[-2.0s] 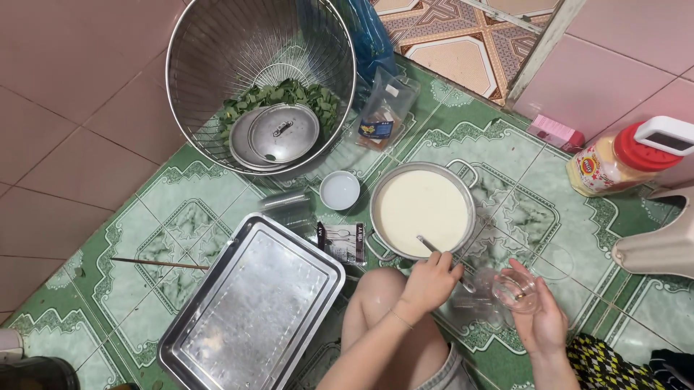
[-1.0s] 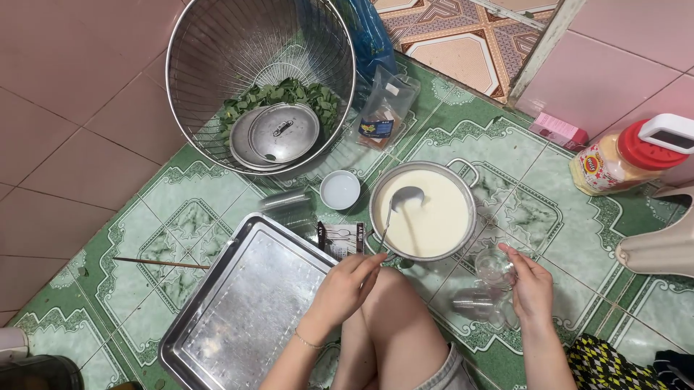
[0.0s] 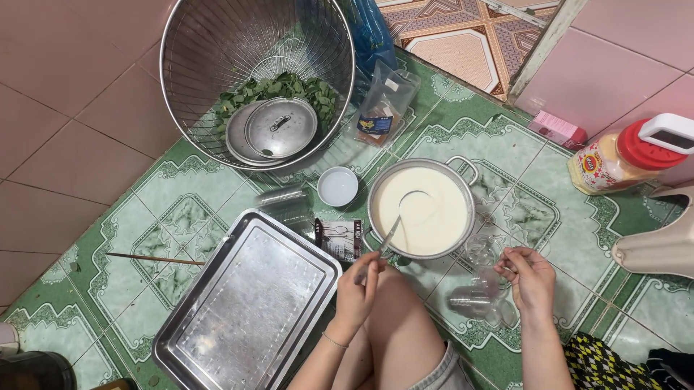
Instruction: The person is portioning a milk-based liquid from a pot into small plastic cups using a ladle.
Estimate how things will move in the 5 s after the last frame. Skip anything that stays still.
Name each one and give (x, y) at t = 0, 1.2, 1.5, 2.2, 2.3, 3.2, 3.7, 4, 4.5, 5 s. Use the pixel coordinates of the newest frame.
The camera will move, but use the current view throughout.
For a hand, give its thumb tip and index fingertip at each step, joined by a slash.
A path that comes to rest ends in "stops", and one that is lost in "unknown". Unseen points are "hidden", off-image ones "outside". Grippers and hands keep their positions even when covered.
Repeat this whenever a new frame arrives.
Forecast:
metal ladle: (389, 235) (374, 222) (372, 222) (384, 230) (387, 231) (397, 242) (371, 226) (380, 228) (383, 232) (375, 227)
small clear plastic cup with lid: (481, 251) (461, 222) (439, 214) (424, 210) (425, 210) (433, 205) (448, 207) (456, 212) stops
left hand: (378, 266)/(379, 256) (355, 238)/(359, 233) (352, 241)/(356, 234) (373, 265)/(372, 254) (376, 269)/(375, 258) (381, 307)/(385, 296) (342, 262)/(347, 251) (376, 272)/(376, 263) (367, 262)/(369, 254) (362, 250)/(364, 243)
right hand: (511, 251)/(510, 249) (481, 226)/(485, 218) (459, 219)/(462, 212) (444, 214)/(445, 208) (445, 214)/(445, 208) (456, 213)/(455, 206) (470, 217)/(470, 210) (480, 221)/(480, 214) stops

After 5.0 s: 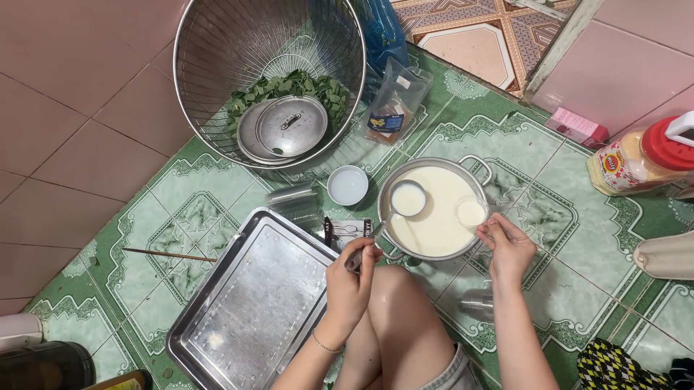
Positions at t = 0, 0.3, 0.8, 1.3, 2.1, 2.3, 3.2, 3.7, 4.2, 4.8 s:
metal ladle: (383, 225) (384, 226) (381, 223) (400, 228) (410, 239) (414, 244) (402, 245) (381, 225) (426, 241) (437, 245)
small clear plastic cup with lid: (470, 212) (469, 211) (461, 212) (447, 211) (445, 210) (445, 210) (447, 210) (459, 207) (478, 205) (453, 204)
left hand: (369, 249)/(371, 242) (372, 249)/(373, 241) (358, 246)/(362, 238) (376, 258)/(380, 250) (399, 290)/(401, 281) (401, 304)/(405, 291) (382, 298)/(386, 290) (359, 275)/(365, 264) (416, 307)/(427, 291) (409, 306)/(427, 279)
right hand: (493, 221)/(494, 214) (492, 221)/(494, 214) (484, 222)/(485, 214) (470, 221)/(470, 213) (468, 220)/(468, 212) (467, 220)/(467, 211) (466, 219)/(468, 211) (482, 219)/(483, 209) (504, 216)/(505, 207) (479, 212)/(478, 203)

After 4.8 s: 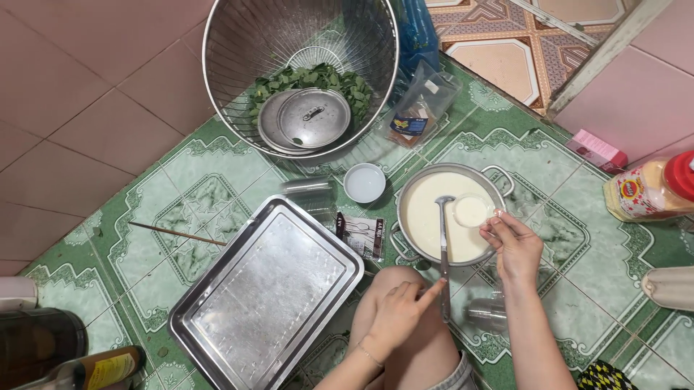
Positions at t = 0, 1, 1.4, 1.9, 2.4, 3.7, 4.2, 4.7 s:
metal ladle: (444, 251) (472, 233) stops
small clear plastic cup with lid: (472, 210) (323, 238) (292, 229) (283, 205) (281, 199) stops
left hand: (419, 306)/(441, 281) (311, 267)/(290, 238) (292, 245)/(270, 222) (287, 217)/(269, 203) (287, 210)/(267, 199) (286, 208)/(265, 200) (278, 212)/(267, 202) (271, 204)/(278, 205)
right hand: (497, 221)/(497, 212) (341, 230)/(338, 223) (309, 215)/(306, 211) (297, 192)/(295, 190) (290, 187)/(293, 184) (285, 188)/(279, 185) (283, 206)/(281, 187) (284, 207)/(281, 188)

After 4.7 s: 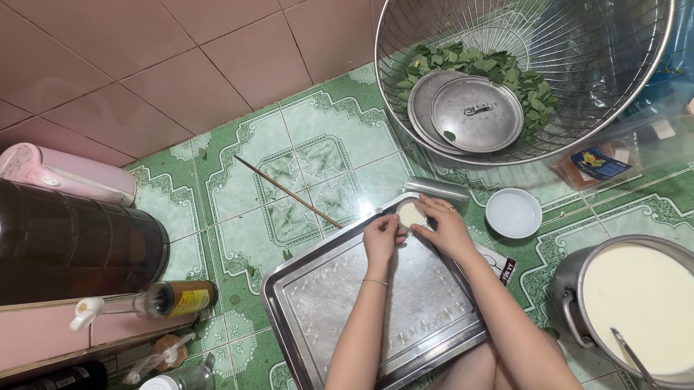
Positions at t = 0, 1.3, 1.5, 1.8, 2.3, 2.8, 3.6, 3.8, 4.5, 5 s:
small clear plastic cup with lid: (411, 214) (400, 265) (396, 282) (394, 289) (394, 289) (392, 287) (395, 283) (394, 282) (401, 270) (408, 237)
left hand: (396, 215)/(399, 217) (388, 261)/(386, 254) (384, 275)/(383, 265) (383, 281)/(387, 266) (385, 282)/(388, 266) (393, 290)/(386, 262) (382, 277)/(381, 276) (382, 276)/(382, 276) (387, 266)/(387, 266) (394, 236)/(396, 236)
right hand: (412, 228)/(416, 203) (406, 275)/(413, 251) (405, 286)/(409, 263) (402, 294)/(398, 265) (402, 295)/(397, 265) (401, 293)/(396, 264) (406, 276)/(407, 261) (411, 269)/(409, 267) (418, 301)/(417, 291) (414, 338)/(411, 325)

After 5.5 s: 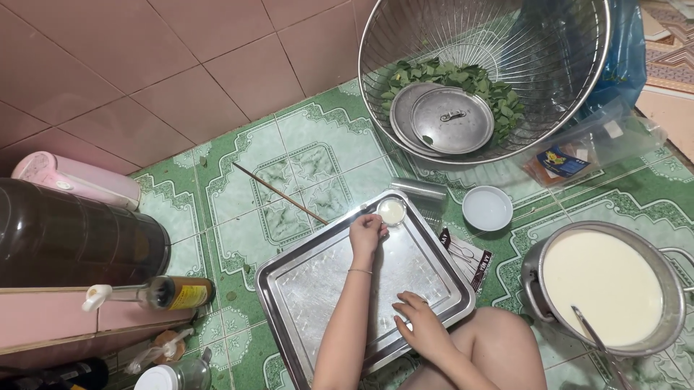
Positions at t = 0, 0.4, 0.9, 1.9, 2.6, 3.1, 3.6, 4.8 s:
left hand: (379, 217)/(380, 218) (378, 214)/(379, 216) (380, 215)/(381, 219) (353, 316)/(356, 313) (379, 333)/(384, 328) outside outside outside
right hand: (397, 319)/(395, 307) (397, 321)/(395, 310) (396, 321)/(394, 309) (433, 204)/(437, 178) outside outside outside outside/(448, 371)

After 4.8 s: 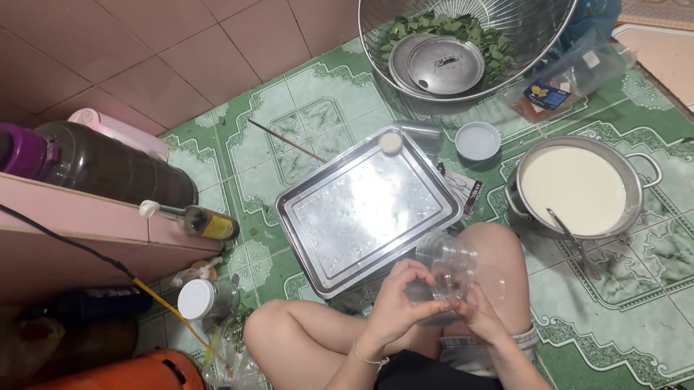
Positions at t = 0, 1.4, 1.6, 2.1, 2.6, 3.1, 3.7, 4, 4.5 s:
stack of clear lidded plastic cups: (445, 276) (437, 284) (440, 282) (473, 271) (462, 274) (455, 263) (447, 275) stops
small clear plastic cup with lid: hidden hidden hidden (379, 240) (374, 227) (380, 226) stops
left hand: (445, 307)/(431, 285) (432, 288)/(429, 285) (420, 274)/(422, 278) (369, 225)/(375, 226) (370, 214)/(367, 212) (458, 278)/(436, 243) (442, 280)/(437, 271) (440, 275)/(438, 267) (428, 286)/(427, 280)
right hand: (454, 300)/(442, 276) (445, 293)/(436, 282) (443, 283)/(435, 268) (482, 266)/(478, 244) (468, 271)/(451, 265) (449, 282)/(448, 262) (452, 285)/(451, 256) (457, 274)/(446, 258) (449, 270)/(436, 264)

